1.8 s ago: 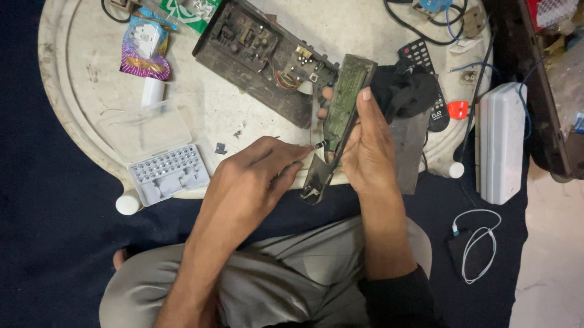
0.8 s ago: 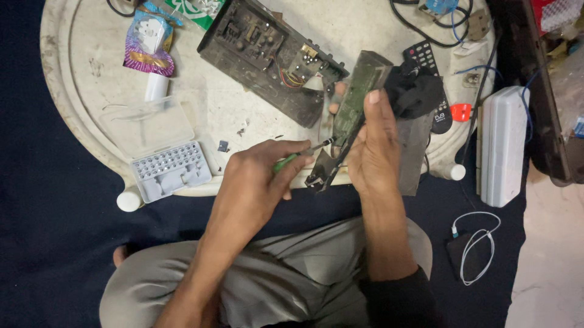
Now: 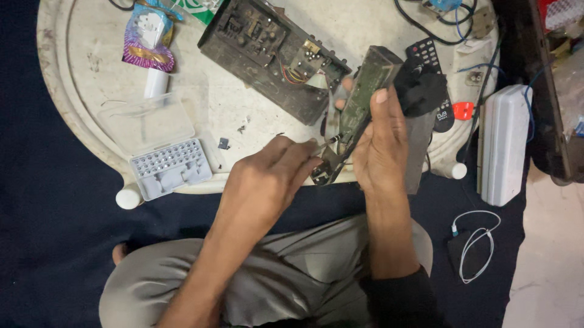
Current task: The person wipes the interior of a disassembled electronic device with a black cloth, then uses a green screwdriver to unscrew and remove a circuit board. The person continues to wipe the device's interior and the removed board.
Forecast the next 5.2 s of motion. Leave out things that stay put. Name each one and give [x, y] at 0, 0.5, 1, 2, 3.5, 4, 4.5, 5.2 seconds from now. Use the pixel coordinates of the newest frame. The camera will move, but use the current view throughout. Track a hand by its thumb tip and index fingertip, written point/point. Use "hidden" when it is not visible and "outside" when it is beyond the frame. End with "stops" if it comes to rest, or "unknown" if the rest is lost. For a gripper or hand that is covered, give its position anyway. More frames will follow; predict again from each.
green-handled screwdriver: [321, 147] [305, 158] [302, 132] [283, 109] [272, 118] stops
black front panel with green strip board: [360, 114] [355, 116] [357, 124] [346, 132] [345, 137] stops
left hand: [317, 163]/[313, 148] [319, 162]/[304, 142] [313, 138]/[270, 87] [300, 107]/[262, 73] [266, 60]/[264, 66] [265, 64]/[264, 64] [255, 53]/[259, 60] [216, 35]/[224, 43]
right hand: [386, 94]/[371, 72] [379, 95]/[365, 75] [381, 92]/[366, 83] [373, 92]/[347, 93] [288, 83]/[288, 70] [287, 84]/[287, 71] [293, 80]/[292, 68] [288, 93]/[289, 87]

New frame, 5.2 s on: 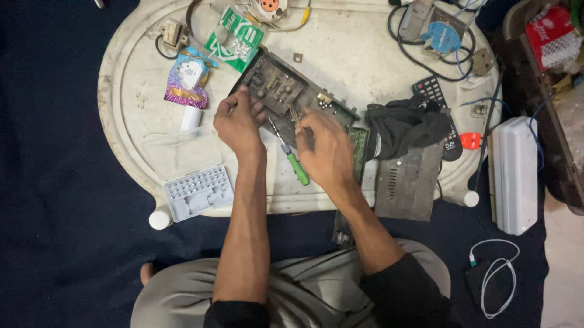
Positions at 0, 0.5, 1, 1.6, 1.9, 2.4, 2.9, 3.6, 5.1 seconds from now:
dusty square circuit board: [275, 87] [275, 87] [275, 87] [259, 86] [256, 86] [258, 85] [256, 83] [251, 79] [258, 78]
right hand: [302, 131]/[302, 126] [300, 130]/[301, 125] [285, 111]/[281, 81] [268, 113]/[262, 75] [269, 114]/[258, 76] [268, 107]/[259, 70] [270, 81]/[263, 56] [256, 61]/[259, 52] [254, 83]/[260, 52]

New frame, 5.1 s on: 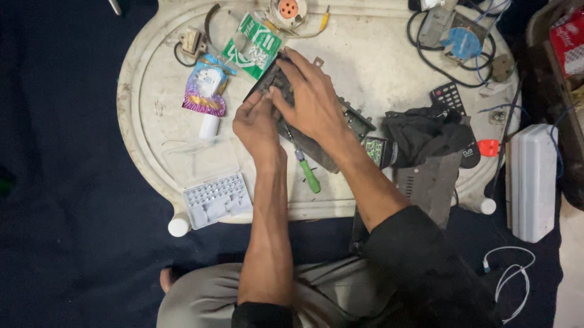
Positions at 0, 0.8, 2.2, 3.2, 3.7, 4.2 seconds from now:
dusty square circuit board: [281, 88] [281, 89] [310, 160] [330, 152] [363, 133] [356, 139]
open metal device chassis: [305, 117] [304, 119] [297, 107] stops
left hand: [266, 96]/[260, 94] [263, 99]/[257, 96] [266, 157]/[278, 147] [317, 157]/[320, 133] [317, 157]/[323, 139] [325, 160]/[337, 149]
right hand: [275, 93]/[282, 62] [271, 96]/[278, 61] [338, 176]/[335, 166] [346, 171]/[336, 139] [391, 144]/[353, 144] [397, 150]/[354, 150]

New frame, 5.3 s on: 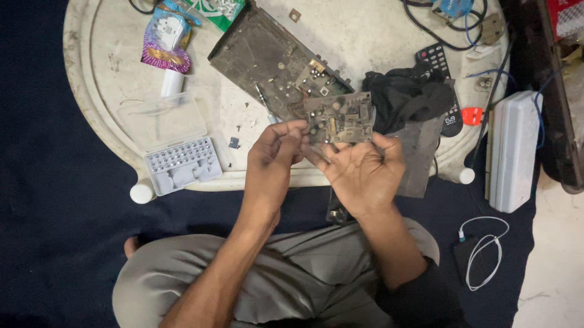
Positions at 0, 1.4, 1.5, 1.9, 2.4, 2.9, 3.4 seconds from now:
dusty square circuit board: [339, 118] [329, 134] [325, 134] [312, 140] [328, 145] [344, 150] [328, 125]
black cloth: [408, 98] [408, 98] [408, 98] [408, 98] [381, 119] [313, 134] [301, 157]
left hand: [295, 132]/[305, 128] [287, 129]/[297, 122] [290, 125]/[294, 117] [407, 135]/[434, 92] [358, 131]/[349, 103] [313, 159]/[305, 139] [314, 168]/[293, 140]
right hand: [381, 132]/[338, 108] [369, 132]/[341, 103] [371, 131]/[342, 109] [383, 138]/[349, 117] [367, 126]/[344, 115] [363, 139]/[344, 101] [355, 128]/[336, 102]

